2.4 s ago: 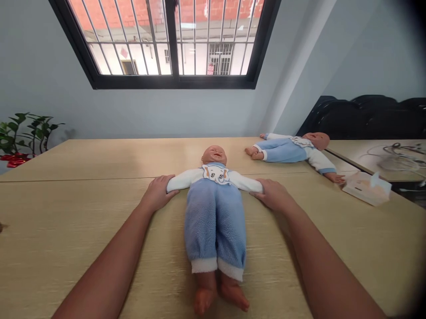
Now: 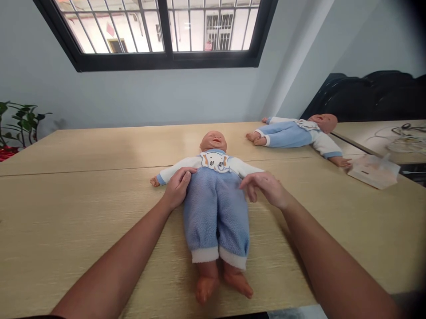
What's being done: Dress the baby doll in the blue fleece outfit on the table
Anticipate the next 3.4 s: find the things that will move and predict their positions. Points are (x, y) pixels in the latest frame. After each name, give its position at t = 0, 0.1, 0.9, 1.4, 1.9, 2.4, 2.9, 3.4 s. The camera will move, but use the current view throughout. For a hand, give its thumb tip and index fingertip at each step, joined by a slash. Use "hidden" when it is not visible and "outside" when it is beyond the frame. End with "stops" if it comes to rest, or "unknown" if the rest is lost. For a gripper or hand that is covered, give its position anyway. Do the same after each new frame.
left hand: (191, 172)/(197, 172) (191, 171)/(196, 172) (184, 171)/(185, 162) (209, 199)/(220, 181) (183, 171)/(189, 164) (211, 201)/(214, 202) (210, 192)/(211, 199) (219, 216)/(223, 211)
right hand: (253, 175)/(239, 189) (249, 177)/(238, 193) (239, 174)/(236, 164) (218, 191)/(213, 169) (240, 174)/(241, 163) (227, 195)/(221, 198) (227, 194)/(219, 193) (232, 186)/(240, 200)

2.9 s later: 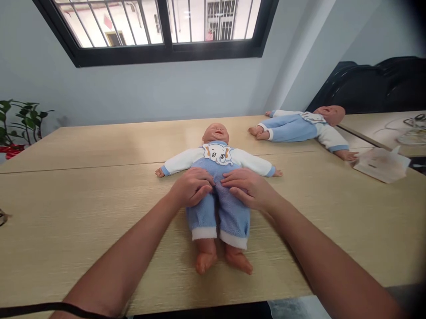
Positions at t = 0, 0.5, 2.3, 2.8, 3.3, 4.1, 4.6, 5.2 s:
baby doll: (218, 175) (220, 176) (92, 134) (76, 133) (78, 139) stops
baby doll: (302, 127) (302, 127) (302, 127) (302, 127) (302, 127) (302, 127) (304, 129) (256, 145)
blue fleece overalls: (294, 129) (294, 129) (294, 129) (294, 129) (294, 129) (294, 129) (296, 131) (250, 149)
left hand: (211, 186)/(213, 193) (221, 210)/(224, 205) (114, 131)/(116, 128) (91, 130)/(94, 129) (129, 140)/(129, 131) (170, 168)/(171, 171) (170, 167)/(169, 172) (163, 164)/(165, 165)
right hand: (229, 189)/(221, 188) (234, 180)/(242, 194) unknown

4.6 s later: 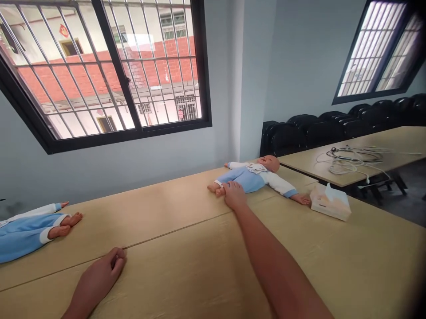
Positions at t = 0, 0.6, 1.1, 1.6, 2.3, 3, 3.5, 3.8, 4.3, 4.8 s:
baby doll: (253, 177) (212, 206) (180, 263) (185, 288) (184, 283) (186, 264) (185, 270) (180, 264) (172, 264) (164, 267)
blue fleece overalls: (248, 181) (207, 211) (176, 286) (179, 296) (184, 310) (185, 274) (182, 276) (177, 275) (176, 279) (170, 277)
left hand: (122, 255)/(122, 262) (110, 255)/(115, 253) (105, 261)/(113, 257) (124, 280)/(133, 276) (170, 261)/(176, 240) (194, 246)/(204, 240) (193, 249)/(202, 244) (183, 236)/(187, 229) (186, 233)/(184, 228) (162, 224)/(172, 225)
right hand: (226, 191)/(223, 186) (193, 261)/(183, 247) outside unknown

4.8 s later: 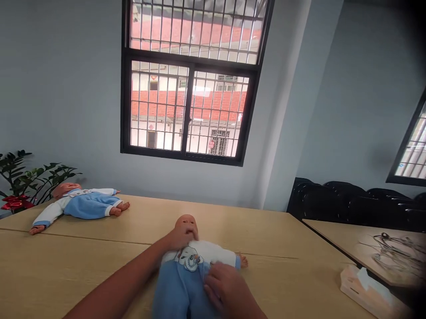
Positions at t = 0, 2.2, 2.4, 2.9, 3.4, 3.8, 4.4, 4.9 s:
baby doll: (186, 275) (194, 269) (196, 264) (201, 253) (197, 258) (189, 280) stops
blue fleece overalls: (185, 289) hidden hidden hidden outside (85, 258) (116, 279) (185, 203)
right hand: (206, 285)/(208, 290) (189, 243)/(188, 233) unknown

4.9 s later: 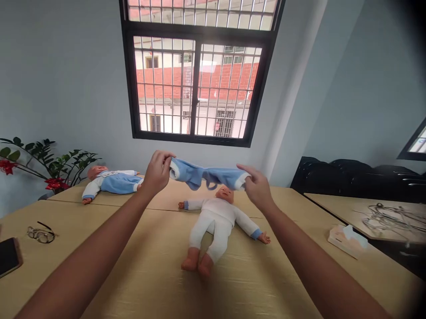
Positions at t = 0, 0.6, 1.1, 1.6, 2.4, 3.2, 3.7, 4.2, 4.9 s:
baby doll: (216, 220) (216, 220) (216, 220) (216, 220) (216, 220) (216, 220) (216, 220) (216, 220) (217, 230)
blue fleece overalls: (208, 176) (214, 230) (220, 252) (217, 253) (215, 257) (219, 257) (217, 253) (230, 279) outside
left hand: (169, 159)/(174, 159) (197, 244)/(198, 251) (194, 258)/(197, 253) (207, 215)/(213, 214) (205, 235)/(206, 227) (205, 252)/(207, 254) (199, 226)/(209, 235) (205, 272)/(212, 271) outside/(224, 318)
right hand: (244, 179)/(235, 169) (231, 267)/(220, 248) (257, 291)/(242, 261) (213, 219)/(215, 216) (216, 234)/(211, 231) (213, 233)/(209, 228) (212, 239)/(205, 228) (224, 222)/(214, 242) (203, 262)/(216, 264)

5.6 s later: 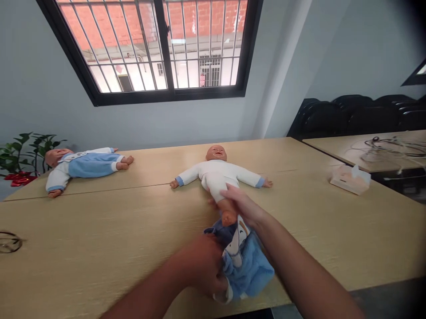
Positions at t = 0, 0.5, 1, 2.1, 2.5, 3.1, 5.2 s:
blue fleece overalls: (245, 261) (231, 240) (224, 234) (215, 224) (225, 194) hidden (223, 201)
left hand: (225, 280)/(232, 270) (202, 225)/(206, 219) (201, 213)/(198, 214) (194, 202)/(187, 191) (198, 206)/(188, 194) (209, 223)/(201, 218) (190, 180)/(194, 178)
right hand: (218, 191)/(212, 184) (214, 206)/(214, 197) (212, 195)/(211, 189) (221, 188)/(209, 195) (242, 173)/(239, 173) unknown

